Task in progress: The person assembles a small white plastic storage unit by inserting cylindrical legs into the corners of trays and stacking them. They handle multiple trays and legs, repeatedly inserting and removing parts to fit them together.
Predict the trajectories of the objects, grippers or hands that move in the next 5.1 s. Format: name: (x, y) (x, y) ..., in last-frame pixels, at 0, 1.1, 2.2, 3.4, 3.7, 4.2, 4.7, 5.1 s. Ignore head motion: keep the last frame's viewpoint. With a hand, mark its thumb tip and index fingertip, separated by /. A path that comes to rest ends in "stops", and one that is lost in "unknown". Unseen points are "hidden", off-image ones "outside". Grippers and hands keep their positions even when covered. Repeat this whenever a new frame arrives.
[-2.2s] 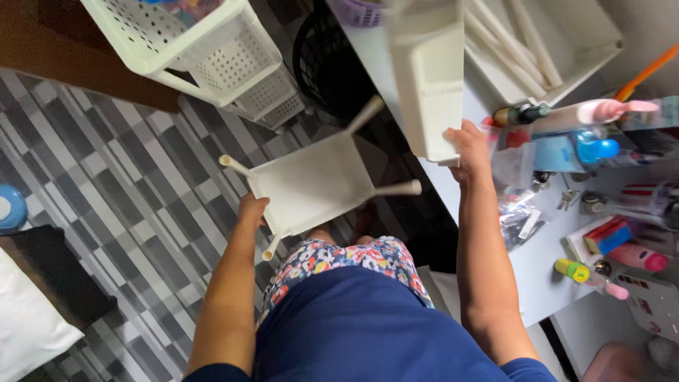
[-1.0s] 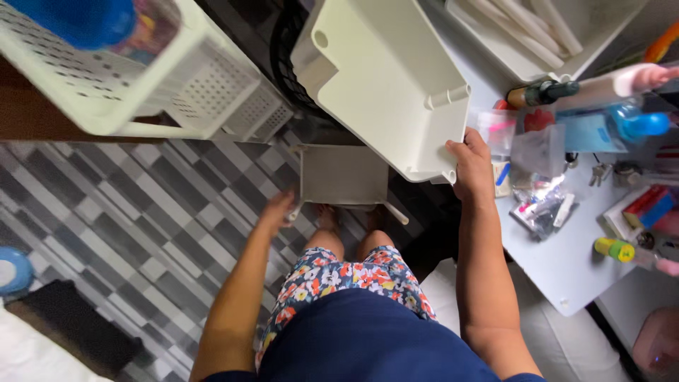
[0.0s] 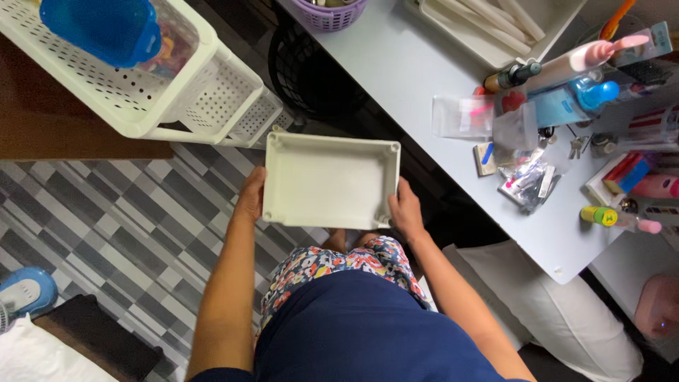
white plastic tray: (331, 180) (329, 159) (318, 161) (306, 172) (310, 170) (310, 170) (320, 156) (314, 156)
left hand: (260, 168)/(269, 159) (275, 109)/(274, 112) (273, 109)/(276, 112) (364, 142)/(370, 141) (359, 143)/(369, 140) (358, 147)/(365, 144) (354, 143)/(370, 124) (366, 212)/(370, 195)
right hand: (392, 192)/(395, 175) (381, 177)/(388, 148) (367, 182)/(375, 158) (366, 182)/(370, 164) (366, 163)/(368, 145) (355, 154)/(354, 146) (371, 196)/(361, 180) (361, 204)/(357, 193)

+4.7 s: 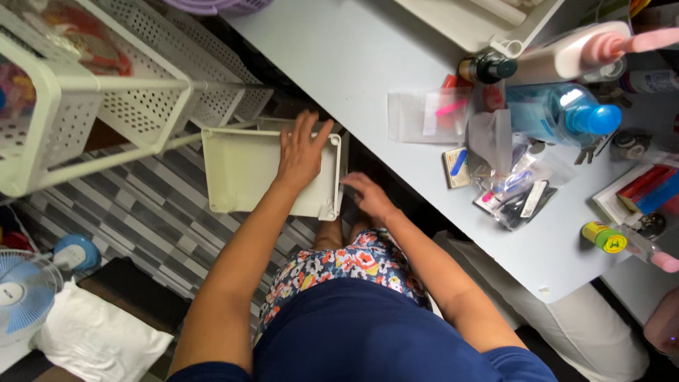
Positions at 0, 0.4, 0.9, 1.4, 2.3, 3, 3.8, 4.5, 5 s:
white plastic tray: (271, 173) (275, 168) (271, 169) (273, 170) (271, 174) (274, 173) (268, 175) (276, 192) (304, 197)
left hand: (312, 152)/(326, 129) (335, 225)/(336, 207) (327, 221)/(333, 212) (325, 216)/(329, 209) (322, 220)/(327, 212) (324, 220)/(329, 213) (324, 223)/(326, 215) (284, 215)/(279, 204) (270, 210)/(274, 207)
right hand: (356, 198)/(343, 182) (340, 210)/(336, 199) (340, 210)/(338, 197) (339, 217)/(338, 206) (337, 220)/(337, 213) (343, 222)/(341, 214) (348, 211)/(349, 199) (334, 180)/(341, 152) (272, 168)/(256, 148)

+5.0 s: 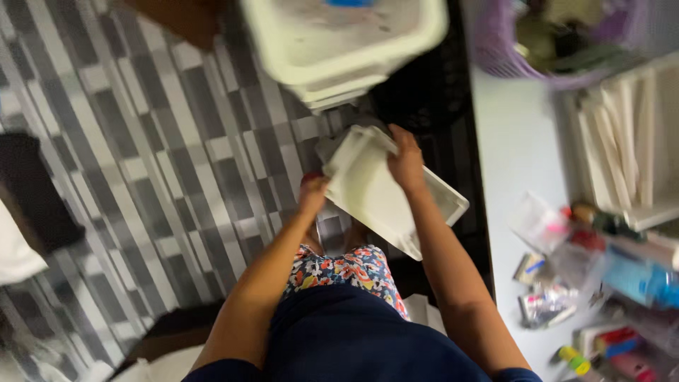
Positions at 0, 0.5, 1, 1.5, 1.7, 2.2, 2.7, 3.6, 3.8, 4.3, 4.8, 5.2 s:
white plastic tray: (393, 193) (417, 210) (397, 200) (396, 196) (394, 200) (394, 200) (406, 215) (434, 202) (436, 203) (434, 199) (441, 191) (427, 193)
left hand: (328, 182)/(329, 180) (349, 187)/(356, 179) (355, 199)/(356, 199) (364, 197)/(363, 194) (364, 196)/(364, 195) (367, 196)/(366, 196) (367, 190)/(356, 178) (405, 180)/(388, 160) (412, 178)/(392, 156) (440, 130)/(422, 108) (429, 136)/(423, 108) (407, 144)/(397, 135)
right hand: (391, 153)/(393, 126) (396, 156)/(394, 147) (386, 159)/(382, 144) (346, 217)/(343, 204) (350, 220)/(349, 207) (345, 218)/(346, 207) (387, 177)/(382, 173) (485, 225)/(481, 226) (489, 225)/(484, 228) (515, 193)/(499, 200) (533, 187)/(536, 182) (655, 152)/outside

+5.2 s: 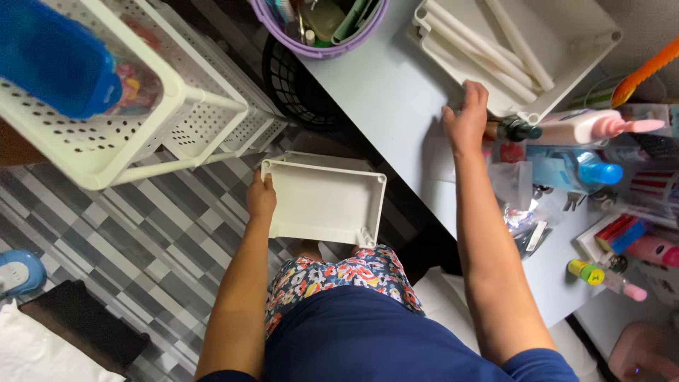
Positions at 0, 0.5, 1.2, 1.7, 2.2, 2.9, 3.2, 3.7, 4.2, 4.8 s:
white plastic tray: (518, 51) (472, 57) (471, 85) stops
white cylindrical plastic leg: (481, 42) (481, 42) (487, 98) (309, 178) (187, 198) (243, 182) (238, 200) (238, 190) stops
white cylindrical plastic leg: (480, 58) (480, 58) (487, 118) (310, 191) (330, 215) (343, 231) (342, 232) (329, 213) (270, 238) (213, 272)
left hand: (269, 175)/(262, 170) (273, 186)/(247, 172) (350, 201)/(347, 180) (323, 217)/(313, 187) (185, 179)/(195, 203) (258, 172)/(251, 187) (256, 187)/(251, 197) (247, 211)/(235, 200) (265, 253)/(253, 231) (217, 253)/(230, 257)
right hand: (448, 106)/(467, 80) (450, 115)/(458, 103) (479, 117)/(485, 103) (313, 220)/(316, 201) (337, 221)/(335, 201) (337, 227)/(333, 204) (336, 227)/(332, 204) (325, 222)/(328, 207) (244, 254)/(246, 243) (362, 238)/(377, 221)

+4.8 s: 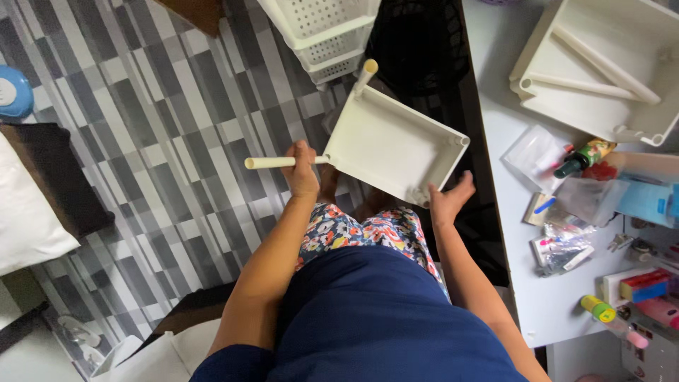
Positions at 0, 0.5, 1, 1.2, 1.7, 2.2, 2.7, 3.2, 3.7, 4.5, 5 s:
white plastic tray: (396, 145) (396, 139) (393, 131) (392, 132) (389, 134) (386, 135) (386, 135) (386, 135) (386, 135) (390, 140) (415, 141)
white cylindrical plastic leg: (286, 161) (328, 169) (322, 166) (324, 166) (336, 164) (336, 176) (346, 166) stops
white cylindrical plastic leg: (606, 65) (606, 65) (606, 65) (606, 65) (606, 65) (606, 65) (606, 65) outside (578, 136) (540, 164) (547, 155)
white cylindrical plastic leg: (584, 87) (584, 87) (584, 87) (584, 87) (584, 87) (584, 87) (584, 87) outside (574, 148) (520, 165) (515, 152)
left hand: (300, 142)/(308, 152) (331, 143)/(332, 156) (318, 139)/(325, 146) (326, 143)/(326, 153) (330, 141)/(332, 155) (346, 162)/(325, 150) (392, 157)/(383, 151) (403, 150)/(398, 130) (399, 171)/(399, 152) (348, 168)/(349, 171) (445, 166)/(458, 146)
right hand: (431, 185)/(455, 172) (428, 181)/(430, 174) (432, 173)/(434, 166) (434, 171)/(436, 164) (433, 170)/(434, 164) (458, 169)/(466, 164) (589, 79)/(619, 31) outside (545, 133)/(553, 128) (506, 152)/(511, 152) (500, 146)/(510, 138)

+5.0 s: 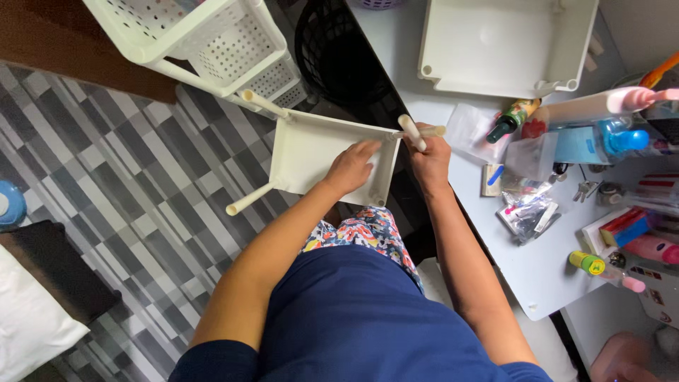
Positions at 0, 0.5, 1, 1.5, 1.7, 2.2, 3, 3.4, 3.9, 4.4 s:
white plastic tray: (334, 158) (334, 158) (334, 158) (334, 158) (334, 158) (343, 134) (333, 139) stops
white plastic tray: (506, 40) (506, 40) (506, 40) (506, 40) (506, 40) (506, 40) (506, 40) (506, 40) (506, 40) (501, 4)
white cylindrical plastic leg: (421, 133) (434, 115) (440, 101) (446, 77) stops
white cylindrical plastic leg: (415, 137) (437, 162) (393, 162) (434, 164) (458, 175) (448, 175) (431, 188) (408, 194) (401, 182) (401, 182)
left hand: (372, 164)/(378, 143) (436, 117)/(430, 108) (439, 102)/(411, 120) (412, 146)/(399, 121) (340, 201)/(344, 180) (330, 178)/(331, 179) (326, 176)/(338, 150) (324, 177)/(341, 150) (328, 176)/(339, 147) (335, 170)/(333, 140)
right hand: (405, 134)/(410, 125) (426, 149)/(425, 149) (381, 159)/(384, 156) (422, 153)/(423, 151) (455, 160)/(456, 170) (452, 156)/(443, 177) (430, 175)/(426, 193) (398, 184)/(403, 196) (407, 180)/(406, 152) (474, 69)/(469, 62)

